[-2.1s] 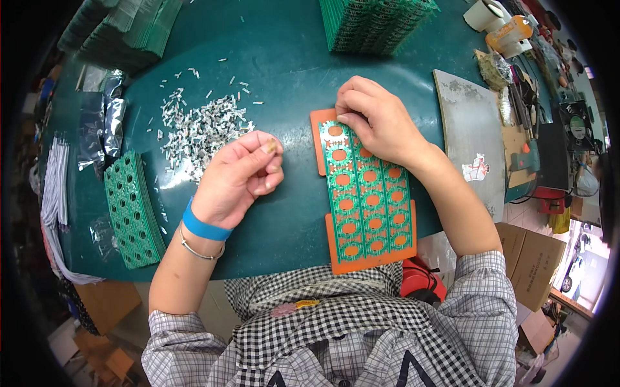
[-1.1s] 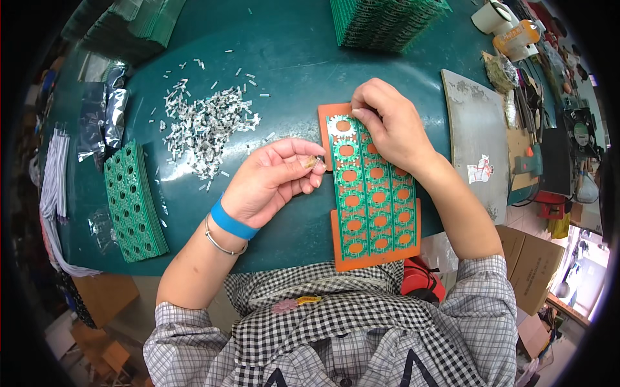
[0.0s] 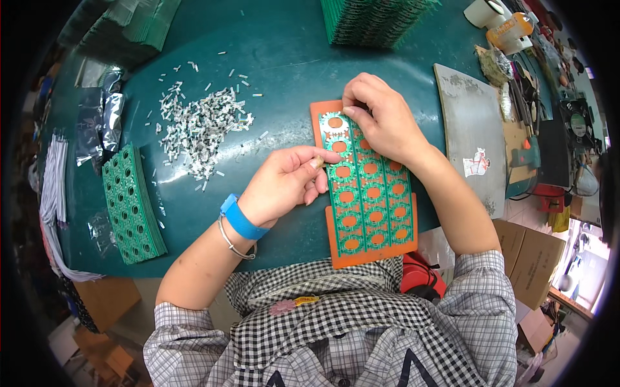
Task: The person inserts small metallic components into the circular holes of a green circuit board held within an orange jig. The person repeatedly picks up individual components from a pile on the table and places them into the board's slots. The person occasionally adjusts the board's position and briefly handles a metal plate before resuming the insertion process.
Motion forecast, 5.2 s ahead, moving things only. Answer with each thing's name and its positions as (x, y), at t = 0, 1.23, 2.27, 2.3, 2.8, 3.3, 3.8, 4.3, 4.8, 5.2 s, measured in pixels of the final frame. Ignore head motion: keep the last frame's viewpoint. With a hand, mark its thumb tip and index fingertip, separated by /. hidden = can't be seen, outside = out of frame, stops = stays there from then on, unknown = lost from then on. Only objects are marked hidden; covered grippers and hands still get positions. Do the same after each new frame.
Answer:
handful of small metallic components: (321, 162) (311, 169) (313, 165) (313, 163) (284, 156) (282, 152) (288, 156) (310, 164) (287, 162) (291, 156)
left hand: (319, 161)/(338, 159) (312, 165)/(327, 161) (310, 163)/(318, 164) (310, 163)/(318, 164) (297, 156)/(305, 139) (280, 142)/(299, 136) (287, 143)/(304, 141) (304, 163)/(314, 162) (290, 152)/(301, 134) (287, 150)/(302, 140)
right hand: (351, 108)/(352, 105) (349, 105)/(350, 104) (343, 111)/(346, 107) (344, 113)/(347, 108) (349, 127)/(354, 125) (351, 131)/(356, 128) (348, 131)/(352, 127) (341, 151)/(344, 140) (353, 160)/(357, 158) (354, 158)/(360, 155)

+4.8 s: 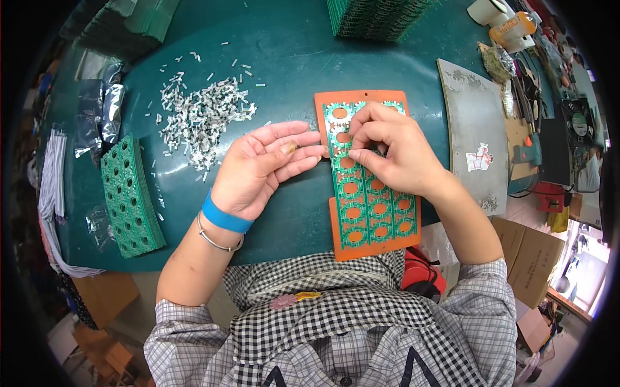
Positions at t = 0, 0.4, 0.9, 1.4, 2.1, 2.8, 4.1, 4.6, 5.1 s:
handful of small metallic components: (290, 152) (294, 146) (295, 153) (312, 164) (294, 151) (298, 151) (326, 170) (295, 154) (299, 159)
left hand: (293, 141)/(305, 124) (291, 139)/(305, 130) (295, 143)/(308, 129) (312, 159)/(322, 124) (300, 147)/(304, 116) (296, 143)/(312, 138) (318, 167)/(325, 163) (297, 145)/(309, 124) (300, 150)/(311, 128)
right hand: (357, 151)/(361, 149) (358, 149)/(364, 146) (350, 155)/(352, 146) (341, 163)/(337, 152) (365, 170)/(371, 168) (360, 176)/(360, 169) (341, 179)/(345, 173) (364, 201)/(370, 195) (360, 199)/(368, 193)

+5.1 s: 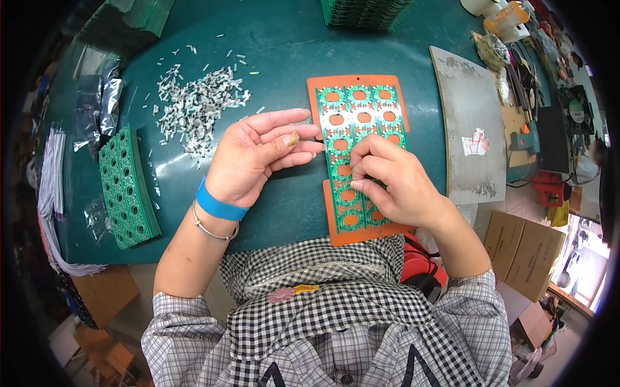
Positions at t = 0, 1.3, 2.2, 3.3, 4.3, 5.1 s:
handful of small metallic components: (293, 143) (309, 149) hidden hidden hidden hidden
left hand: (293, 133)/(304, 113) (300, 143)/(313, 102) (253, 115)/(247, 110) (258, 112)/(265, 110) (256, 119)/(254, 83) (213, 87)/(219, 86)
right hand: (356, 183)/(363, 177) (353, 190)/(356, 181) (369, 208)/(373, 205) (356, 211)/(361, 207) (381, 100)/(383, 97) (365, 84)/(367, 83)

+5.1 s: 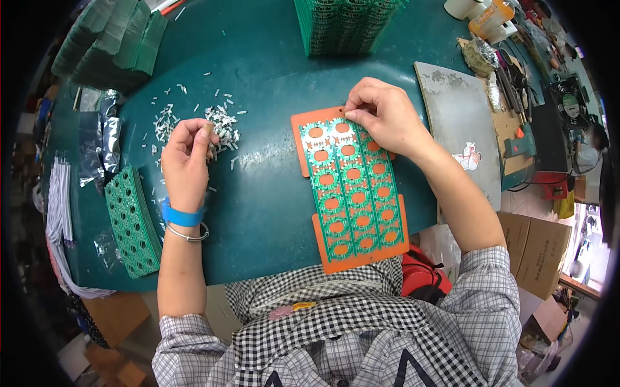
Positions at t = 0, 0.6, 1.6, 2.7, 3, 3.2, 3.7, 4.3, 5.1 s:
handful of small metallic components: (208, 130) (210, 131) (296, 164) (298, 177) (300, 178) (302, 179) (313, 190) (274, 173) (283, 169)
left hand: (204, 128)/(210, 127) (204, 129)/(213, 123) (289, 166)/(299, 153) (294, 173)/(297, 172) (296, 176)/(298, 175) (300, 178)/(300, 178) (310, 188)/(311, 184) (268, 159)/(282, 150) (275, 162)/(282, 163)
right hand: (349, 112)/(351, 111) (348, 111)/(350, 109) (335, 140)/(333, 131) (360, 133)/(363, 130) (358, 134)/(359, 130) (353, 137)/(354, 131) (326, 187)/(331, 180) (367, 161)/(372, 156) (368, 158)/(370, 151)

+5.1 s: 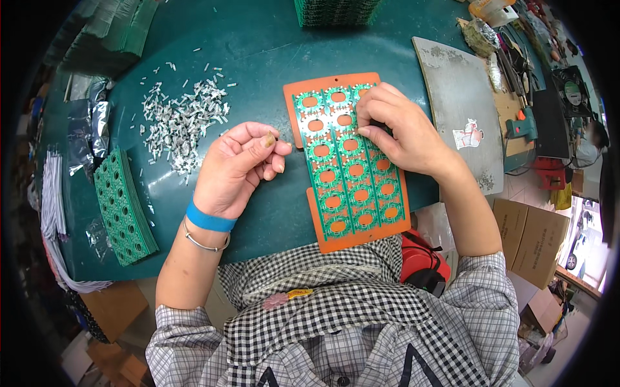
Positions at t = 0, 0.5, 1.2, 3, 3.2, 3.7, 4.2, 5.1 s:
handful of small metallic components: (275, 140) (278, 145) (294, 167) (270, 140) (279, 145) (295, 155) (253, 135) (271, 147)
left hand: (266, 133)/(273, 135) (271, 139)/(275, 143) (289, 162)/(297, 159) (262, 135)/(274, 134) (272, 138)/(274, 140) (286, 155)/(287, 142) (254, 132)/(260, 106) (265, 142)/(275, 122)
right hand: (365, 130)/(368, 122) (363, 131)/(365, 123) (312, 171)/(313, 162) (358, 158)/(365, 148) (359, 165)/(365, 152) (308, 164)/(315, 154) (375, 182)/(380, 180) (371, 186)/(376, 176)

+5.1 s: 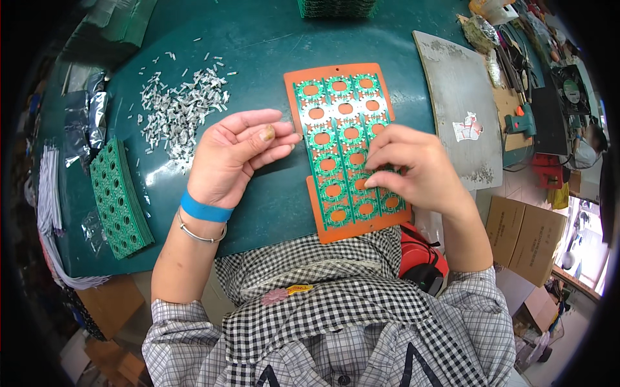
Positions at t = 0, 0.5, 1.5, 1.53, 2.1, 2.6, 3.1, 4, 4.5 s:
handful of small metallic components: (271, 134) (287, 148) (254, 127) (255, 127) (269, 131) (292, 148) (305, 164) (278, 150) (281, 151)
left hand: (265, 129)/(276, 110) (282, 134)/(293, 141) (252, 122)/(266, 101) (251, 121)/(267, 102) (260, 124)/(272, 122) (285, 143)/(284, 145) (298, 162)/(298, 161) (273, 141)/(272, 146) (274, 146)/(283, 138)
right hand: (372, 175)/(377, 165) (308, 162)/(311, 152) (377, 197)/(385, 194) (377, 197)/(385, 193) (372, 199)/(381, 194) (357, 178)/(360, 165) (311, 162)/(319, 153) (372, 74)/(379, 72) (369, 72)/(377, 70)

